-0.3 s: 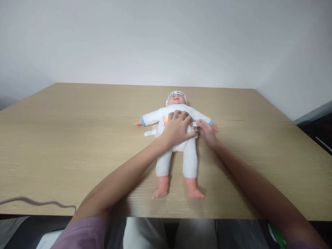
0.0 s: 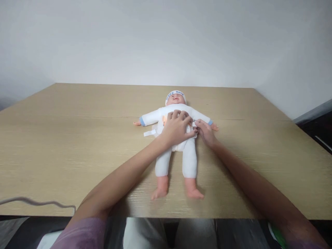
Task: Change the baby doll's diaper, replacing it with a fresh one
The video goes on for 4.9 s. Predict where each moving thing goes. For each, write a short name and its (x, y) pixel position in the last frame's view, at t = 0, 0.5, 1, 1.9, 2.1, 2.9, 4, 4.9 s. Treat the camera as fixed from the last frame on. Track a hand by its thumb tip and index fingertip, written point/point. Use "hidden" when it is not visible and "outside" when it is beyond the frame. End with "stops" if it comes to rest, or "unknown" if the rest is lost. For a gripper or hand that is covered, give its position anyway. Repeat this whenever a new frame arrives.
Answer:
white diaper with orange waistband: (178, 140) (178, 140) (178, 140) (177, 133) (177, 133) stops
left hand: (196, 130)/(191, 124) (195, 131)/(190, 122) (196, 131)/(190, 123) (166, 122)/(164, 113) (158, 129)/(155, 117) (156, 131)/(150, 135) (167, 119)/(165, 124) (165, 120)/(162, 125)
right hand: (194, 122)/(197, 128) (191, 121)/(192, 125) (189, 120)/(190, 124) (193, 137)/(186, 122) (194, 135)/(188, 121) (162, 122)/(157, 116) (161, 131)/(158, 113) (166, 121)/(160, 117)

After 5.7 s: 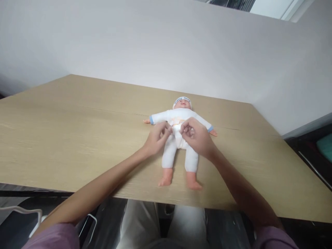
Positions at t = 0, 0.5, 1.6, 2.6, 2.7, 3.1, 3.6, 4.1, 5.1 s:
left hand: (172, 128)/(170, 134) (180, 146)/(175, 143) (178, 146)/(175, 147) (178, 146)/(172, 139) (178, 146)/(173, 139) (179, 144)/(177, 142) (178, 140)/(174, 142) (176, 139)/(174, 142) (177, 137)/(176, 136)
right hand: (183, 132)/(182, 133) (187, 147)/(188, 149) (183, 154)/(183, 148) (190, 147)/(191, 146) (190, 147)/(191, 146) (191, 145)/(191, 146) (189, 143)/(191, 148) (188, 142)/(195, 150) (190, 142)/(195, 150)

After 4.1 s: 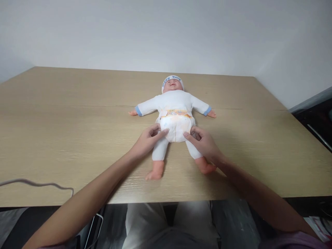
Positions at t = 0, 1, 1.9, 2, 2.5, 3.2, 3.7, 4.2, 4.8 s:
left hand: (168, 130)/(167, 133) (168, 128)/(169, 127) (163, 124)/(163, 132) (163, 124)/(163, 132) (164, 124)/(161, 133) (160, 130)/(160, 127) (162, 109)/(155, 96) (158, 108)/(151, 103) (157, 109)/(149, 105)
right hand: (182, 132)/(192, 140) (185, 132)/(192, 139) (188, 128)/(191, 138) (188, 128)/(190, 138) (189, 128)/(192, 136) (198, 127)/(198, 128) (195, 108)/(196, 98) (192, 107)/(195, 102) (193, 108)/(196, 106)

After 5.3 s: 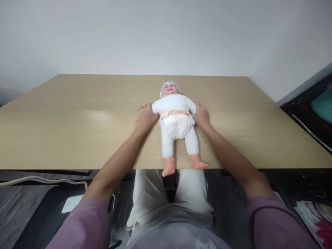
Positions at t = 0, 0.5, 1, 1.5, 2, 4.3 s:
baby doll in white outfit: (175, 116) (207, 200) (196, 232) outside outside outside
white diaper with orange waistband: (177, 124) (217, 204) (207, 227) (211, 233) (211, 231) (218, 199)
left hand: (158, 113)/(152, 109) (158, 214)/(157, 196) outside/(154, 240) outside/(199, 234) outside/(202, 243) outside
right hand: (190, 111)/(193, 107) (202, 156)/(201, 153) (191, 195)/(184, 190) (203, 209)/(204, 211) (203, 189)/(203, 192) (226, 220)/(230, 217)

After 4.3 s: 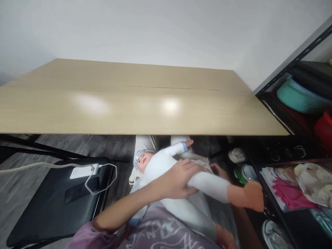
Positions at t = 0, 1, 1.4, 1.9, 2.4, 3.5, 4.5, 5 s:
baby doll in white outfit: (175, 185) (174, 190) (174, 188) (173, 188) (173, 187) (172, 188) (173, 189) (171, 190)
white diaper with orange waistband: (201, 164) (184, 143) (183, 142) (181, 143) (186, 144) (182, 142) stops
left hand: (198, 188)/(205, 175) (200, 208)/(205, 193) (202, 208)/(205, 192) (201, 207)/(205, 192) (200, 207)/(204, 193) (199, 206)/(205, 192) (199, 207)/(204, 193) (187, 213)/(193, 201)
right hand: (204, 172)/(208, 172) (186, 145)/(187, 147) (186, 142)/(195, 139) (187, 139)/(191, 138) (192, 137)/(192, 139) (186, 156)/(186, 146) (181, 157)/(173, 148) (171, 158)/(169, 158)

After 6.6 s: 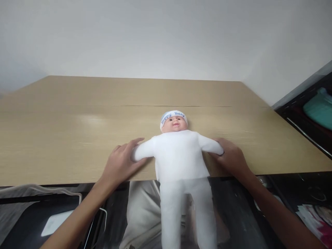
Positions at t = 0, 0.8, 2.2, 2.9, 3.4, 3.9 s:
baby doll in white outfit: (183, 174) (171, 127) (172, 105) stops
left hand: (147, 156)/(142, 141) (150, 119)/(142, 116) (142, 104)/(140, 98) (138, 106)/(137, 104) (135, 110)/(131, 103) unknown
right hand: (210, 149)/(211, 144) (191, 119)/(194, 116) (192, 104)/(195, 96) (196, 106)/(199, 99) (201, 105)/(199, 106) (216, 202)/(215, 207)

